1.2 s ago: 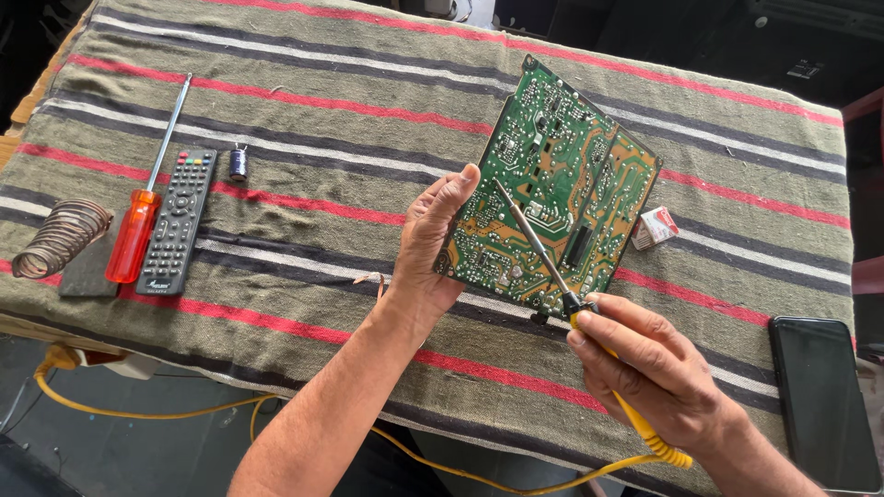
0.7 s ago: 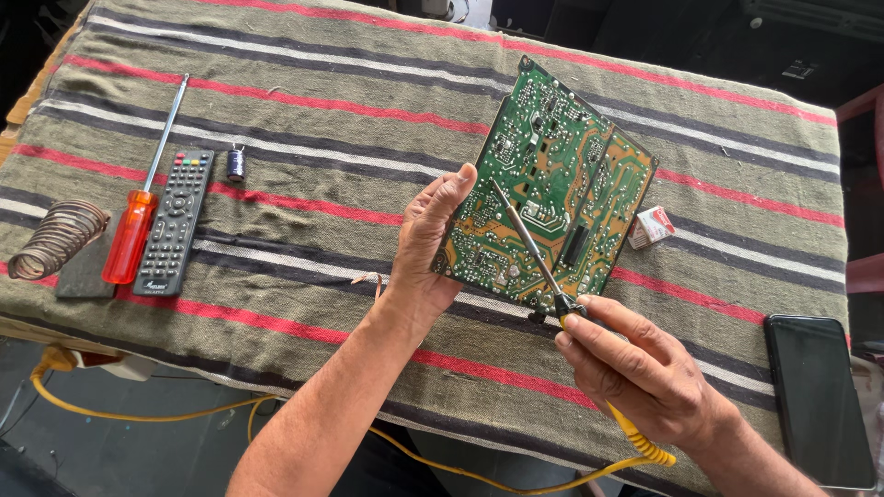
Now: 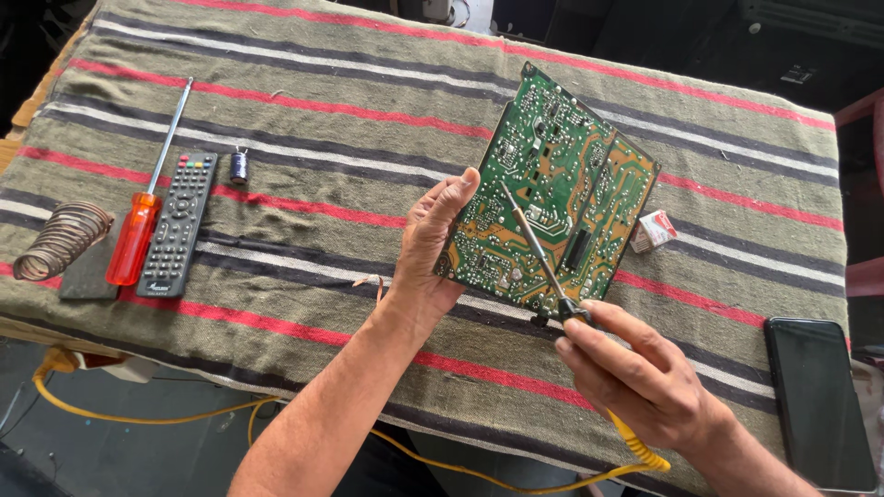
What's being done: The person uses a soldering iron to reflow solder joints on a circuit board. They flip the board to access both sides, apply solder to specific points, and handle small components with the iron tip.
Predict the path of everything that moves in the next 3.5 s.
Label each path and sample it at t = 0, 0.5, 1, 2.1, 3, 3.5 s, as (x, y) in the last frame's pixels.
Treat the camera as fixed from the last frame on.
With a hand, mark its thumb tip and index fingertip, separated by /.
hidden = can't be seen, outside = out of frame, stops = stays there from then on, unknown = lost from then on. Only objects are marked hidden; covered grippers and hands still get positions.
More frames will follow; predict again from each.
yellow soldering iron: (569, 312) (570, 311) (562, 312) (641, 276) (642, 265) (635, 271)
right hand: (569, 363)/(561, 343) (573, 362)/(567, 340) (567, 369)/(553, 344) (708, 300)/(671, 277) (703, 277)/(659, 265) (693, 285)/(656, 271)

